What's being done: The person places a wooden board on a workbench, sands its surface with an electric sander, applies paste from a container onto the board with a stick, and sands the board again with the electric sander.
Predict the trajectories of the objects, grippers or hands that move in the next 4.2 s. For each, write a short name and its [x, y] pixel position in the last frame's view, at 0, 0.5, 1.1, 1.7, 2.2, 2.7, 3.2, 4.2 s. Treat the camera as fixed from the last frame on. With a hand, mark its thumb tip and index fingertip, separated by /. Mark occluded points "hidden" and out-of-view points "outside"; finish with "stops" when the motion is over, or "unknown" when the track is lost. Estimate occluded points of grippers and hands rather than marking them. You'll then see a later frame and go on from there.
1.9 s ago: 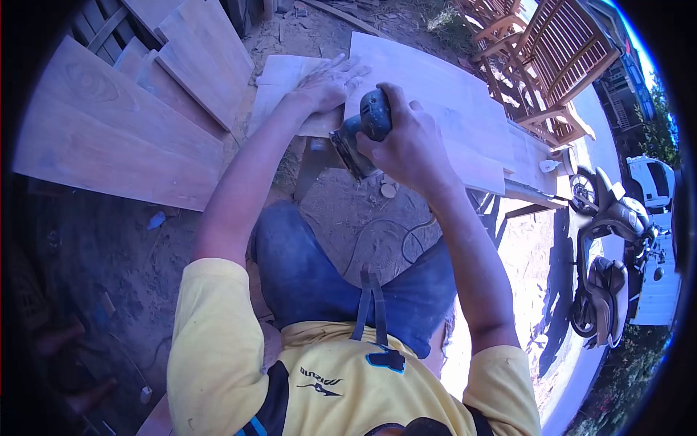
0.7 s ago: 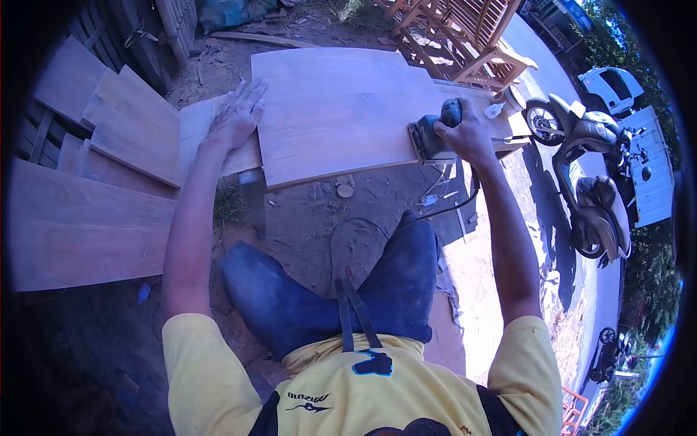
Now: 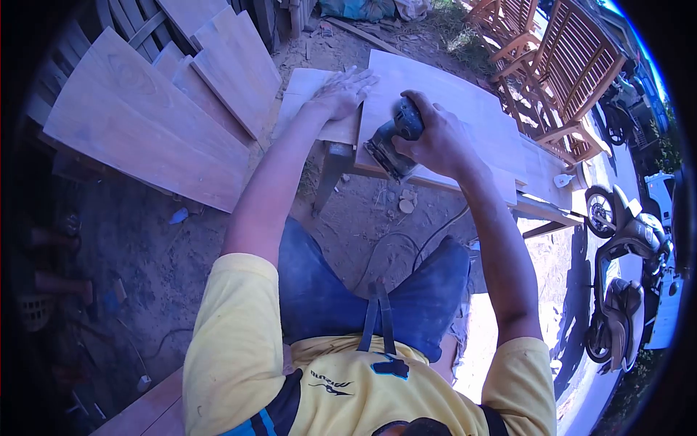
teal electric palm sander: [395, 137] [475, 157] [509, 173] [372, 149] [415, 135] [503, 157] [460, 143] [381, 137]
right hand: [399, 140]/[407, 95] [474, 154]/[494, 132] [511, 168]/[529, 153] [372, 150]/[382, 103] [417, 128]/[434, 95] [503, 153]/[520, 133] [461, 147]/[471, 123] [386, 152]/[396, 117]

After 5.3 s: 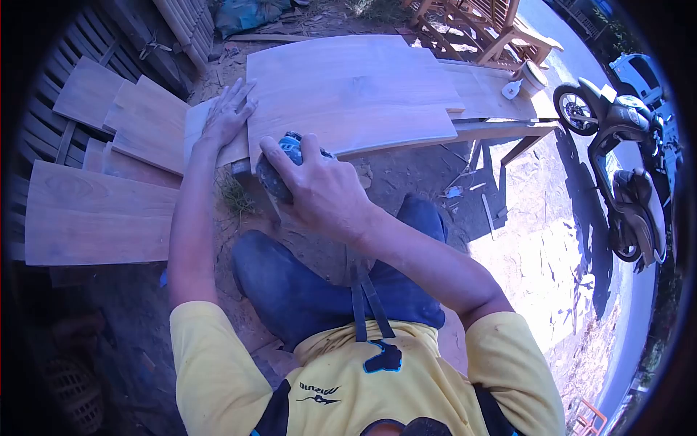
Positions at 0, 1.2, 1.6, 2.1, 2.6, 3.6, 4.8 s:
teal electric palm sander: [282, 169] [357, 130] [418, 66] [396, 53] [426, 65] [318, 117] [280, 111]
right hand: [286, 198]/[270, 137] [357, 133]/[369, 85] [411, 55]/[434, 39] [386, 45]/[402, 24] [419, 56]/[433, 36] [323, 134]/[323, 94] [278, 109]/[260, 71]

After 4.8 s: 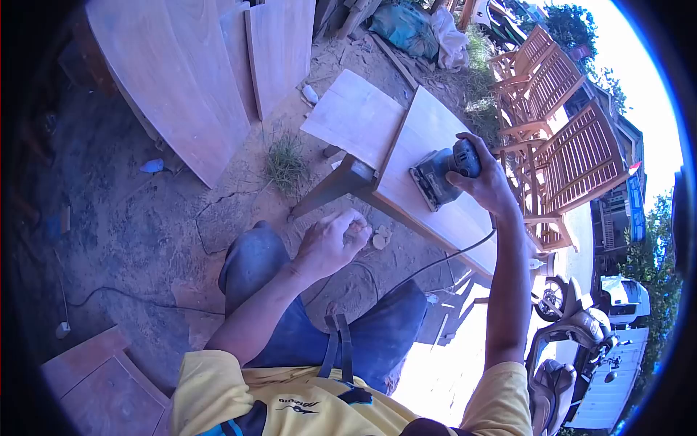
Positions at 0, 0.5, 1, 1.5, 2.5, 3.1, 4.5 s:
teal electric palm sander: [444, 174] [423, 134] [419, 184] [424, 161] [458, 110] [494, 164] [424, 179]
left hand: [368, 231]/[359, 226] [364, 240]/[359, 231] [362, 248]/[356, 239] [385, 247]/[384, 239] [406, 218]/[420, 194] [405, 218]/[417, 196] [369, 196]/[371, 150]
right hand: [448, 174]/[458, 133] [429, 131]/[437, 98] [427, 196]/[430, 144] [429, 165]/[439, 123] [457, 97]/[480, 98] [497, 154]/[515, 151] [423, 192]/[443, 160]

